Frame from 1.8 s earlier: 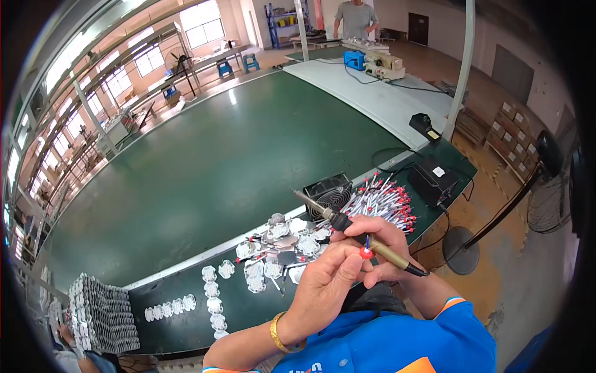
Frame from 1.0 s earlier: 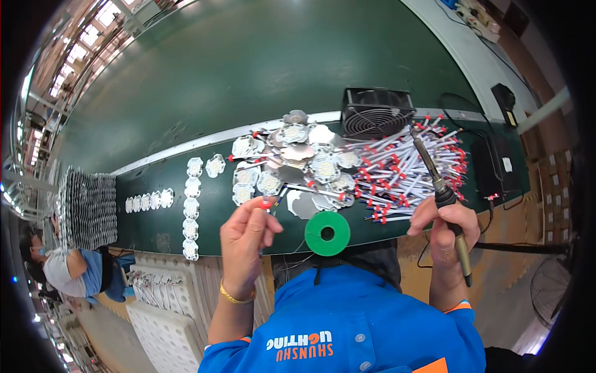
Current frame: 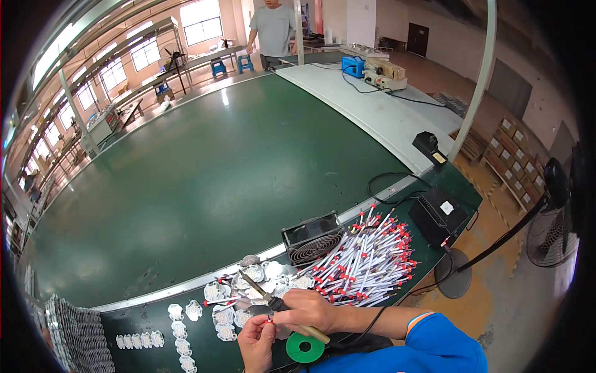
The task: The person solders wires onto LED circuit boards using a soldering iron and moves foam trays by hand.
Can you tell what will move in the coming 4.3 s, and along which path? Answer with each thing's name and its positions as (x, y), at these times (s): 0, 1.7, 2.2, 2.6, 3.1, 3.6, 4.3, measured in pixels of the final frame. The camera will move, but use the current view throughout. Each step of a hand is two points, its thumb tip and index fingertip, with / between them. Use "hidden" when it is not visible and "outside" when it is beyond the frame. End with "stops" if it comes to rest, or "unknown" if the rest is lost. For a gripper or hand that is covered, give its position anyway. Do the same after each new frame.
soldering iron: (278, 305) (281, 314) (281, 313) (313, 296) (313, 295) (324, 291) (306, 289)
white wire with red grommet: (269, 320) (268, 322) (267, 325) (236, 336) hidden hidden (244, 320)
white wire with red grommet: (283, 314) (283, 314) (283, 314) (283, 314) (292, 314) (296, 314) (267, 303)
left hand: (269, 321)/(268, 317) (275, 324)/(274, 318) (270, 323)/(268, 318) (252, 333)/(242, 329) (275, 324)/(272, 315) (280, 319)/(282, 311) (258, 316)/(254, 315)
right hand: (284, 327)/(276, 318) (287, 332)/(279, 327) (289, 332)/(280, 326) (307, 311)/(306, 310) (307, 310)/(303, 307) (315, 308)/(314, 306) (299, 307)/(300, 306)

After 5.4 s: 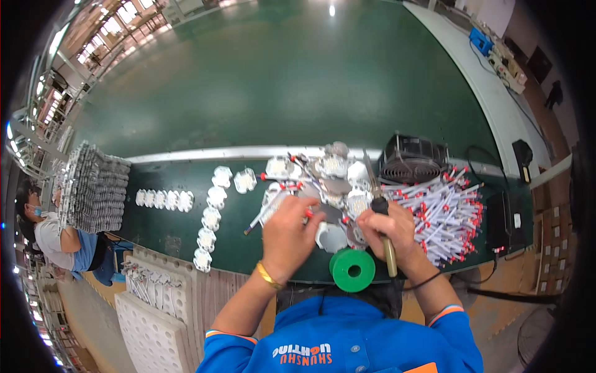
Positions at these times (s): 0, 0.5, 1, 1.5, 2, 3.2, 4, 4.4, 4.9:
soldering iron: (380, 207) (378, 205) (380, 194) (370, 187) (373, 193) (379, 191) (361, 201) (366, 201) (360, 205)
white wire with red grommet: (308, 214) (316, 215) (322, 251) (319, 265) (302, 234) (308, 226) (312, 229) (313, 233) (308, 232)
LED circuit board: hidden hidden (344, 222) (349, 229) (334, 222) (345, 221) (334, 222) (337, 227) (334, 231)
left hand: (317, 217)/(313, 205) (328, 216)/(322, 209) (339, 236)/(343, 231) (331, 249)/(342, 241) (326, 235)/(320, 227) (326, 230)/(329, 213) (332, 236)/(327, 221) (334, 239)/(328, 227) (331, 238)/(325, 227)
right hand: (362, 220)/(369, 219) (361, 218)/(367, 216) (358, 225)/(368, 208) (346, 224)/(358, 201) (348, 225)/(363, 207) (355, 222)/(367, 208) (344, 232)/(352, 215) (347, 231)/(356, 215) (345, 236)/(352, 219)

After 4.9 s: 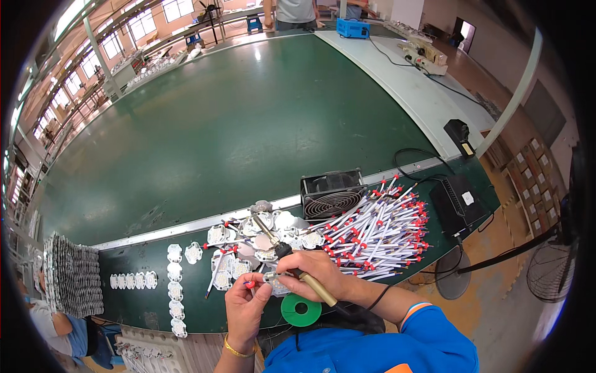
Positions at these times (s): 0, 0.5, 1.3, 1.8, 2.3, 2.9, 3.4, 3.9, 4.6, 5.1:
soldering iron: (285, 252) (283, 252) (303, 241) (296, 246) (294, 248) (300, 256) (289, 259) (287, 259) (287, 260) (312, 272)
white wire with red grommet: (250, 285) (252, 287) (265, 281) (266, 282) (267, 282) (262, 286) (259, 298) (260, 294) (260, 296) (263, 306)
LED circuit board: (271, 279) (273, 278) (275, 255) (273, 261) (274, 264) (273, 268) (270, 276) (269, 277) (270, 278) (269, 288)
left hand: (271, 285)/(265, 278) (272, 287)/(266, 279) (267, 283)/(271, 274) (269, 285)/(274, 279) (270, 285)/(274, 278) (272, 286)/(272, 281) (274, 290)/(273, 290) (275, 291)/(274, 286) (275, 292)/(277, 288) (273, 302)/(274, 301)
right hand: (282, 281)/(280, 266) (282, 282)/(279, 268) (285, 260)/(289, 241) (280, 267)/(284, 248) (281, 270)/(285, 253) (284, 271)/(285, 257) (281, 280)/(278, 267) (280, 281)/(275, 267) (280, 283)/(275, 269) (300, 306)/(300, 288)

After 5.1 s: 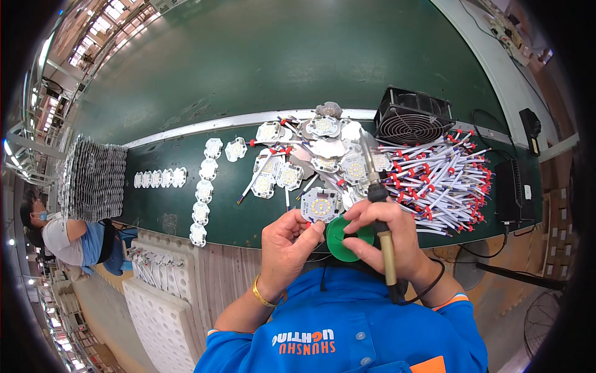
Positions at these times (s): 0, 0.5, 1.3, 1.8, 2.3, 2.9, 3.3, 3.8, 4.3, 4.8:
soldering iron: (378, 198) (370, 202) (400, 241) (390, 254) (388, 251) (396, 252) (397, 235) (353, 180) (363, 184) (365, 186)
LED circuit board: (319, 205) (320, 206) (325, 208) (326, 208) (326, 207) (326, 207) (326, 207) (335, 200) (334, 201) (340, 205)
left hand: (320, 224)/(321, 222) (320, 225)/(322, 224) (325, 227)/(326, 228) (327, 226)/(329, 225) (326, 226)/(329, 227) (325, 224)/(327, 227) (325, 225)/(327, 230) (323, 210)/(319, 207) (325, 214)/(319, 206) (330, 216)/(332, 213)
right hand: (350, 236)/(362, 214) (342, 234)/(355, 219) (421, 275)/(406, 248) (394, 264)/(387, 267) (391, 263)/(382, 266) (396, 261)/(389, 266) (398, 248)/(393, 242) (341, 204)/(342, 185) (343, 203)/(353, 194) (344, 206)/(356, 196)

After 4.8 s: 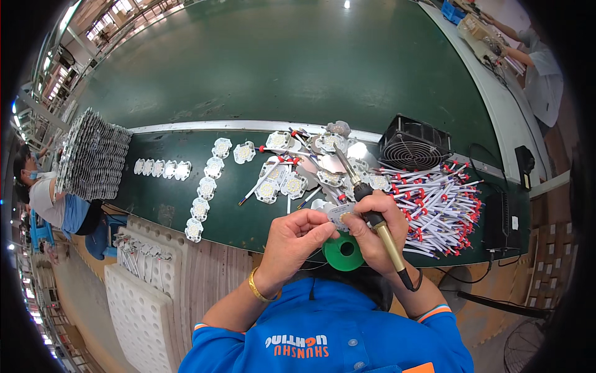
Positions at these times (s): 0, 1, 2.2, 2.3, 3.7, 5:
soldering iron: (367, 201) (388, 249) (380, 267) (380, 267) (358, 199) (413, 171)
white wire with red grommet: (310, 230) (303, 244) (308, 244) (308, 244) (318, 224) (146, 259)
LED circuit board: (342, 216) (344, 236) (346, 238) (346, 238) (341, 221) (143, 248)
left hand: (330, 226)/(332, 223) (328, 239)/(327, 238) (329, 242)/(328, 242) (329, 242)/(328, 241) (321, 226)/(323, 218) (148, 263)/(150, 260)
right hand: (345, 218)/(358, 209) (377, 285)/(383, 259) (385, 277)/(374, 281) (385, 276)/(374, 280) (347, 215)/(352, 202) (408, 176)/(400, 162)

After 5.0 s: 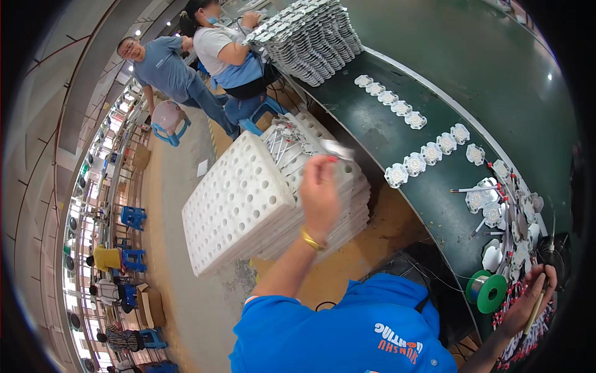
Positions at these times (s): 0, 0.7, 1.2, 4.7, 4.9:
soldering iron: (547, 280) (550, 284) (554, 290) hidden hidden
white wire with red grommet: (332, 160) (266, 164) hidden hidden hidden
white foam tray with holes: (233, 202) (233, 202) (233, 202) (239, 331) (252, 308)
left hand: (332, 165)/(333, 163) (263, 166)/(266, 167) (455, 208)/(462, 194) (201, 368)/(201, 361) (219, 346)/(210, 337)
right hand: (543, 280)/(547, 265) (547, 282)/(551, 270) (545, 296)/(560, 267) unknown

